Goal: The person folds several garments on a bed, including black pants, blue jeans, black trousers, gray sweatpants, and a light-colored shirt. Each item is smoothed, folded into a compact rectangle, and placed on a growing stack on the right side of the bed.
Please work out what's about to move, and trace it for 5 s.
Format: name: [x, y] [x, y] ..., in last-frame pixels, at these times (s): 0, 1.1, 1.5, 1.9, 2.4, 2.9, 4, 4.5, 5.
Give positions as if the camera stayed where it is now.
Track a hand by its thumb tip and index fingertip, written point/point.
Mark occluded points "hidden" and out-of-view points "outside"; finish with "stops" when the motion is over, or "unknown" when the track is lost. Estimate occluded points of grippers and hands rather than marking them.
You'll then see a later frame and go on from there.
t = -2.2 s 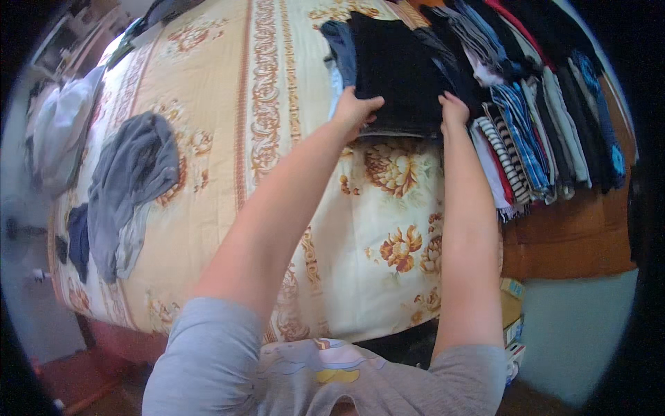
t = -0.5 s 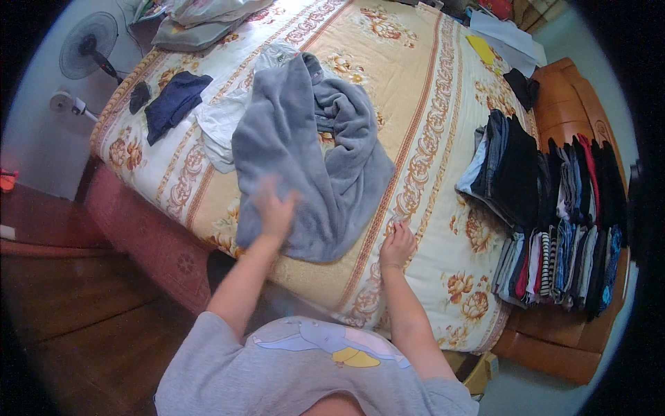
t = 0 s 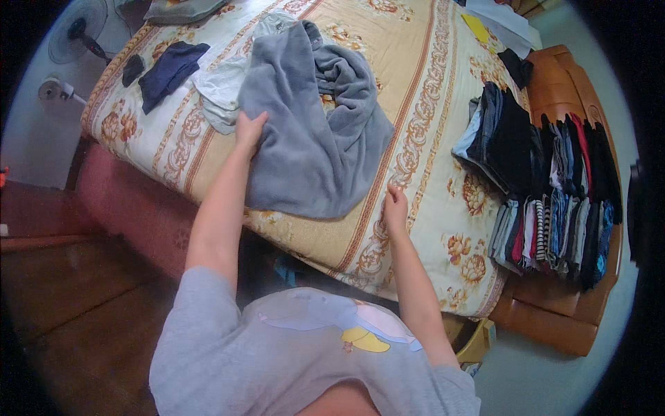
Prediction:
gray fleece sweatpants: [306, 135] [336, 164] [304, 153] [316, 150] [327, 189] [331, 202] [312, 199] [315, 200] [327, 196]
left hand: [266, 113]/[253, 110] [251, 124]/[249, 117] [219, 167]/[208, 158] [303, 180]/[313, 168] [288, 202]/[299, 195] [292, 231]/[304, 224] [294, 163]/[299, 155] [344, 97]/[337, 89] [356, 158]/[364, 149]
right hand: [387, 195]/[390, 188] [408, 214]/[412, 212] [407, 193]/[412, 195] [456, 212]/[460, 211] [465, 243]/[467, 240] [444, 276]/[448, 273] [409, 233]/[425, 220] [378, 232]/[391, 215] [412, 207]/[420, 197]

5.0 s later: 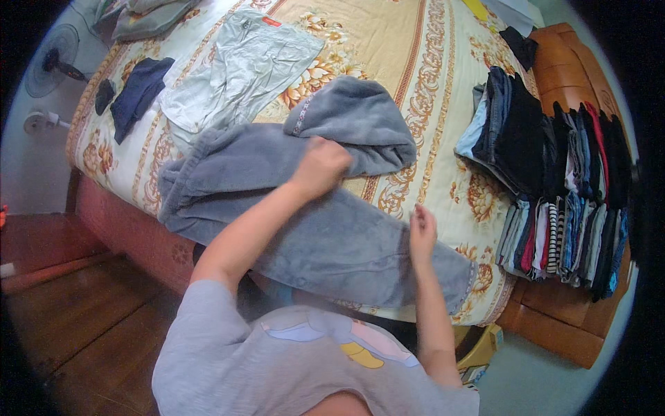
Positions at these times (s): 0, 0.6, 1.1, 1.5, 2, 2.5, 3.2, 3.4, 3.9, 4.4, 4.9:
gray fleece sweatpants: [312, 213] [296, 187] [332, 218] [345, 227] [359, 253] [366, 253] [362, 262] [363, 261] [353, 252] [326, 247] [258, 256]
left hand: [340, 170]/[349, 159] [226, 97]/[219, 89] [240, 213]/[249, 198] [243, 180]/[257, 159] [246, 233]/[255, 227] [244, 238]/[256, 232] [256, 255]/[262, 251] [259, 258]/[265, 253] [299, 271]/[307, 265] [217, 204]/[202, 179] [241, 191]/[246, 177]
right hand: [409, 219]/[418, 207] [447, 125]/[447, 112] [431, 251]/[458, 246] [466, 203]/[477, 187] [454, 288]/[460, 281] [453, 283]/[459, 278] [450, 304]/[457, 293] [455, 282]/[467, 276] [475, 291]/[481, 287] [334, 225]/[337, 223] [222, 191]/[215, 170]

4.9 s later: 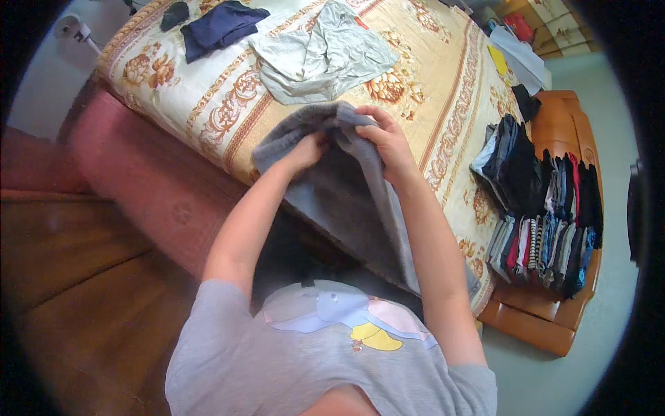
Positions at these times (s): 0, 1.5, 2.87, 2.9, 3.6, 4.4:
gray fleece sweatpants: [359, 198] [361, 203] [391, 226] [391, 227] [407, 243] [409, 250]
left hand: [327, 147]/[333, 138] [293, 144]/[278, 124] [374, 230]/[385, 208] [374, 230]/[385, 208] [393, 260]/[406, 241] [429, 232]/[433, 222]
right hand: [360, 131]/[352, 114] [404, 176]/[406, 165] [438, 221]/[438, 231] [437, 222]/[438, 232] [464, 271]/[475, 271] [460, 294]/[467, 295]

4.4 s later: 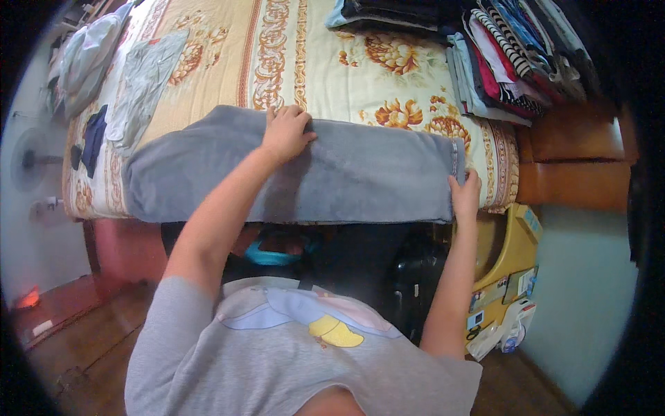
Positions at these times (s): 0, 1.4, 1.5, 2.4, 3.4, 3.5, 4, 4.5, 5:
gray fleece sweatpants: [301, 172] [309, 170] [311, 170] [303, 163] [298, 168] [295, 169] [293, 162] [288, 165] [287, 164]
left hand: [310, 135]/[306, 121] [306, 137]/[304, 121] [307, 137]/[306, 117] [328, 196]/[330, 189] [316, 138]/[323, 129] [316, 136]/[318, 126] [313, 244]/[328, 239] [322, 240]/[338, 228] [307, 204]/[308, 187]
right hand: [453, 177]/[468, 171] [449, 171]/[455, 160] [455, 166]/[460, 153] [385, 213]/[393, 181] [467, 162]/[464, 147] [476, 154]/[471, 138] [445, 205]/[468, 200] [458, 196]/[462, 178] [471, 200]/[471, 175]

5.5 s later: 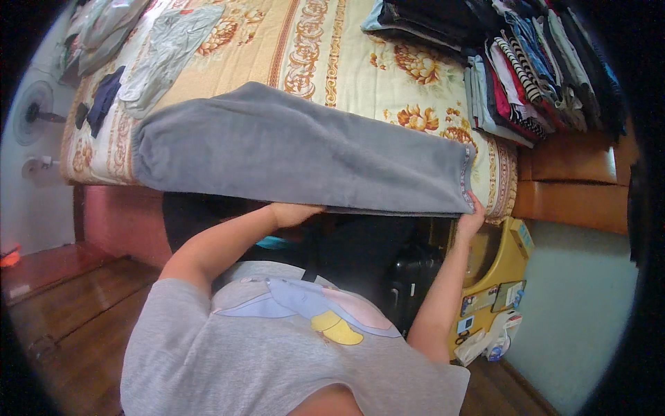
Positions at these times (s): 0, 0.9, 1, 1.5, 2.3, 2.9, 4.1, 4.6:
gray fleece sweatpants: [306, 151] [306, 153] [304, 156] [303, 152] [300, 154] [298, 147] [243, 150] [220, 148]
left hand: [327, 216]/[329, 204] [304, 208]/[317, 194] [304, 211]/[320, 198] [301, 197]/[310, 186] [273, 144]/[260, 114] [346, 188]/[351, 156] [182, 161]/[150, 166] [140, 155]/[148, 147]
right hand: [467, 215]/[470, 192] [462, 150]/[473, 150] [462, 154]/[473, 156] [457, 184]/[475, 186] [456, 168]/[457, 168] [480, 170]/[480, 160] [279, 175]/[303, 140] [277, 174]/[285, 138]

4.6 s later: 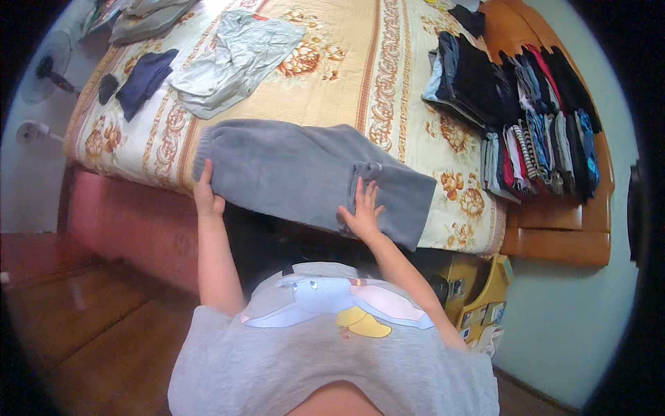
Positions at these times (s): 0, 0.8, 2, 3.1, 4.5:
gray fleece sweatpants: [306, 177] [363, 187] [368, 193] [371, 165] [408, 113]
left hand: [210, 161]/[214, 154] [401, 254]/[422, 233] [356, 189]/[339, 156] [335, 126]/[326, 134] [358, 94]/[351, 91]
right hand: [345, 208]/[359, 180] [415, 209]/[415, 199] [396, 199]/[412, 179] [417, 190]/[408, 188] [459, 165]/[471, 146]

